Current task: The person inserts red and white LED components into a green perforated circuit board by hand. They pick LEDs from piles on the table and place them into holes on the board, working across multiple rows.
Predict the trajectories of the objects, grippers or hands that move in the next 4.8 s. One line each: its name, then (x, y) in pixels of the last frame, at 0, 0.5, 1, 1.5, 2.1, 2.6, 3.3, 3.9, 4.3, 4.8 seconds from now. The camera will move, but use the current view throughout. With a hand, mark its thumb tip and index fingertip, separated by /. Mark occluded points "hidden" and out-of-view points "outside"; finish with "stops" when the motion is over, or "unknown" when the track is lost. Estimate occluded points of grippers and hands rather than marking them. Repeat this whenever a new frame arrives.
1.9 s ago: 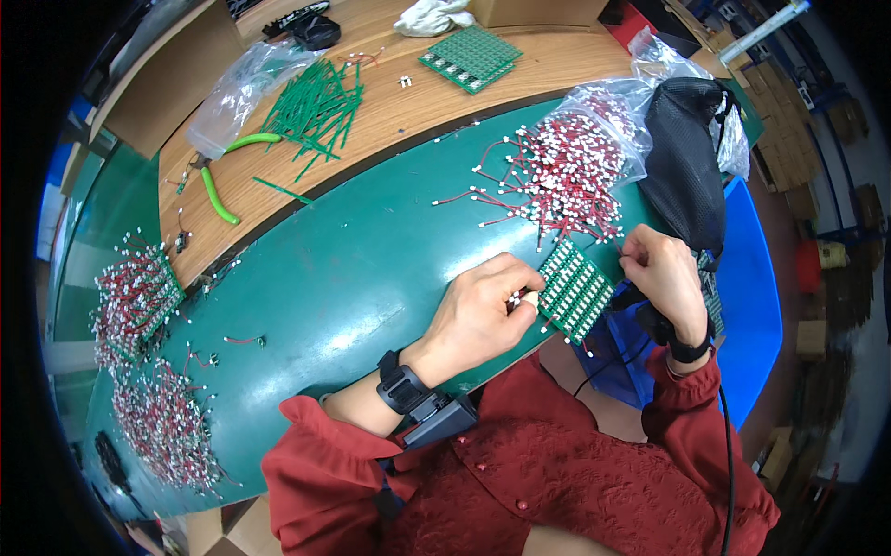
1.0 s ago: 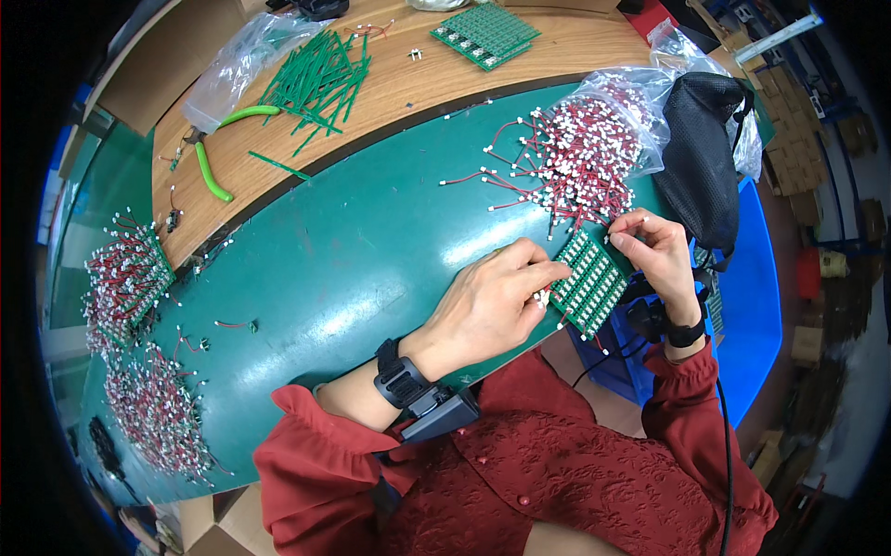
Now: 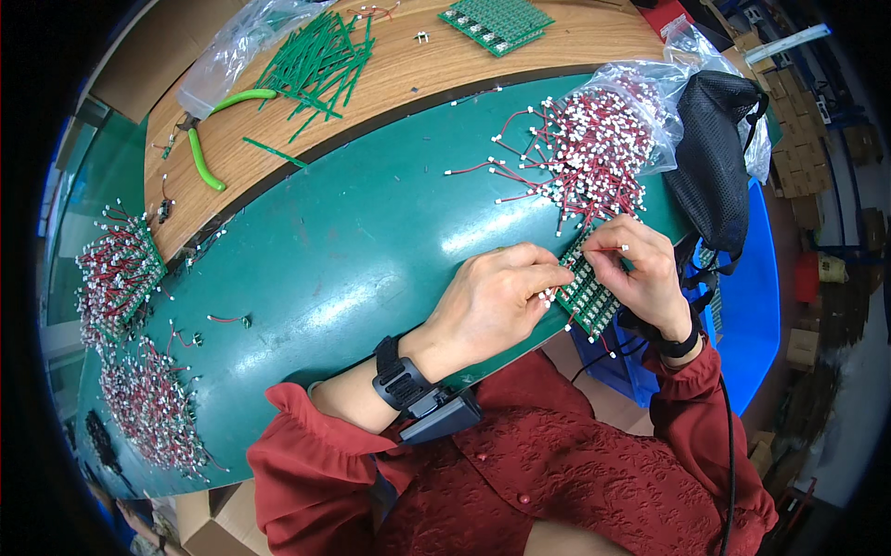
red wire with white connector: (604, 250) (603, 252) (580, 247) hidden hidden hidden hidden hidden hidden hidden
red wire with white connector: hidden hidden hidden hidden (600, 213) (609, 221) (643, 226) (633, 230) (634, 244) (643, 242)
right hand: (590, 253)/(593, 247) (588, 257)/(592, 250) (583, 258)/(585, 249) (645, 234)/(643, 224) (615, 218)/(607, 206) (617, 232)/(620, 224) (658, 237)/(655, 225) (621, 242)/(618, 233) (625, 246)/(622, 240) (626, 245)/(626, 241)

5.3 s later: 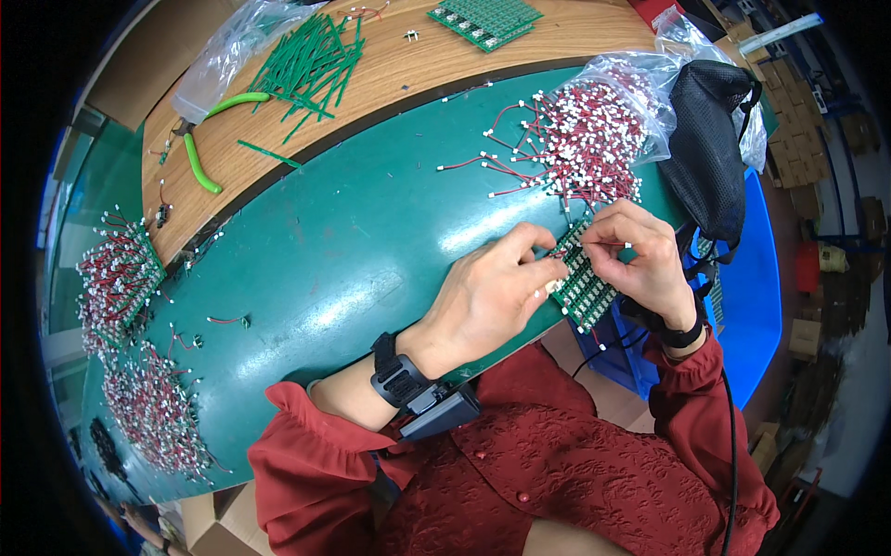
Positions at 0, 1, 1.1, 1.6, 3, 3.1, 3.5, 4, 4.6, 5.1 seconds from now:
red wire with white connector: hidden hidden hidden hidden (606, 226) (601, 220) (621, 225) (638, 216) (631, 219) (617, 205)
right hand: (592, 247)/(592, 239) (593, 245)/(590, 238) (593, 246)/(590, 239) (593, 247)/(592, 238) (618, 238)/(619, 225) (608, 233)/(614, 224) (626, 236)/(628, 225) (627, 224)/(625, 220) (620, 226)/(619, 221) (599, 208)/(600, 203)

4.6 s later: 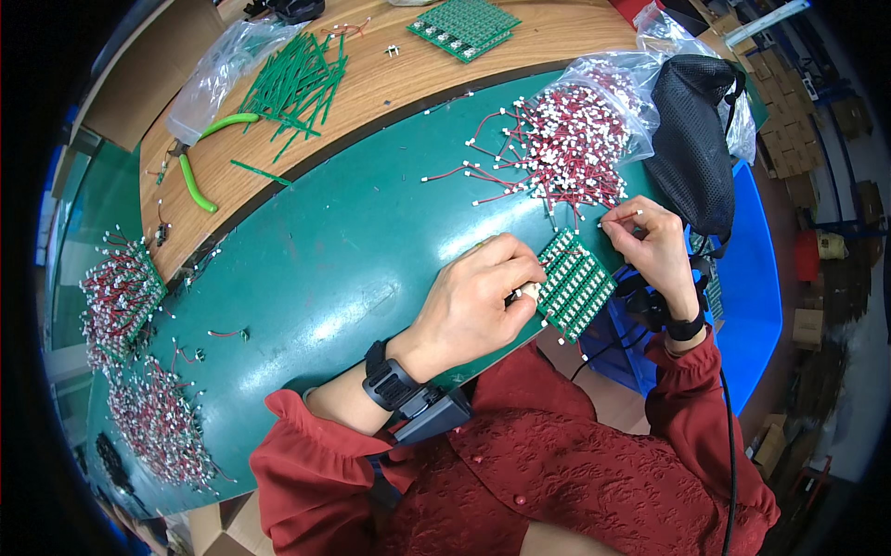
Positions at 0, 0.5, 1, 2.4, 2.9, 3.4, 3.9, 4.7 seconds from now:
red wire with white connector: (620, 218) (602, 206) (589, 239) (588, 231) (578, 235) (584, 226) (587, 224) (593, 222)
right hand: (608, 226)/(607, 221) (584, 210)/(585, 204) (575, 249)/(577, 241) (574, 250)/(576, 240) (577, 251)/(580, 241) (578, 250)/(577, 239) (580, 245)/(579, 234) (582, 244)/(584, 234)

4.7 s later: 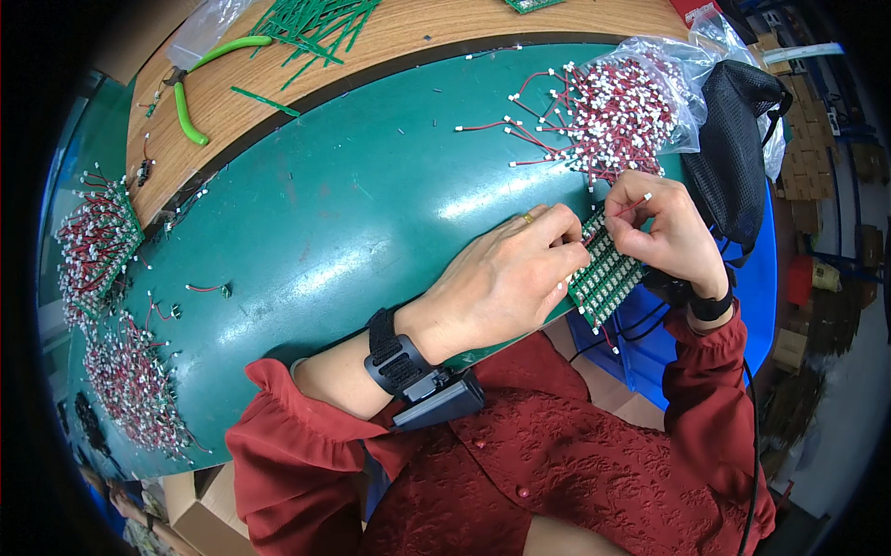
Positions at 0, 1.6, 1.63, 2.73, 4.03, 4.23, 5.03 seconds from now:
red wire with white connector: (628, 207) (624, 206) (624, 206) (624, 205) (617, 226) (624, 229) (595, 224)

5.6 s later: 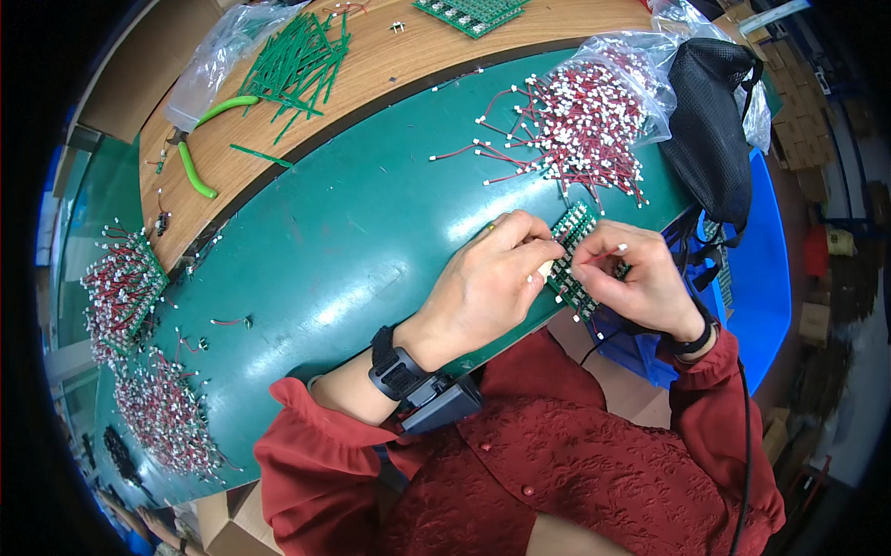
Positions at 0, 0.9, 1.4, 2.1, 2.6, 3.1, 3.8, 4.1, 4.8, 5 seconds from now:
green perforated circuit board: (579, 261) (580, 261) (577, 266) (573, 252) (568, 271) (561, 263) (567, 257) (584, 253) (579, 255) (575, 250)
red wire with white connector: (599, 256) (588, 252) (586, 258) (548, 256) hidden hidden hidden hidden hidden hidden
red wire with white connector: hidden hidden hidden hidden (593, 202) (609, 200) (623, 206) (637, 211) (579, 238) (577, 231)
left hand: (537, 272)/(556, 255) (538, 263)/(550, 250) (542, 261)/(550, 251) (527, 260)/(545, 251) (512, 255)/(530, 243) (507, 239)/(515, 228) (509, 268)/(512, 253) (531, 261)/(535, 248) (544, 274)/(557, 247) (535, 260)/(541, 245)
right hand: (582, 271)/(584, 264) (577, 272)/(580, 263) (576, 272)/(575, 263) (565, 286)/(560, 272) (602, 220)/(608, 203) (626, 215)/(621, 204) (613, 217)/(613, 209) (614, 224)/(611, 218) (569, 246)/(568, 238) (568, 243)/(567, 235)

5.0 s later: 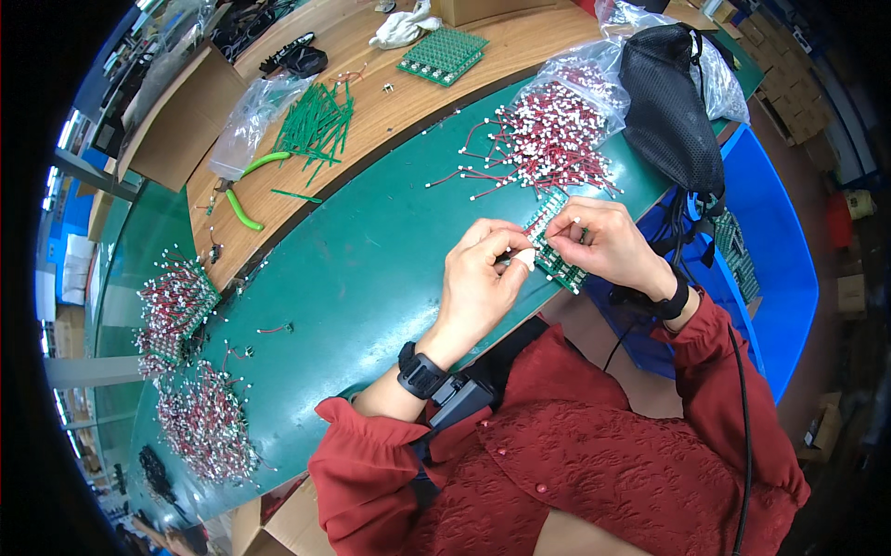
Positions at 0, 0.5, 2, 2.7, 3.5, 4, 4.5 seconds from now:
red wire with white connector: hidden hidden (601, 192) (611, 196) (622, 188) (573, 229) (569, 237)
right hand: (555, 242)/(552, 234) (553, 241)/(552, 235) (615, 198)/(617, 195) (612, 211)/(611, 209) (617, 198)/(616, 192) (566, 238)/(565, 230) (565, 237)/(564, 233)

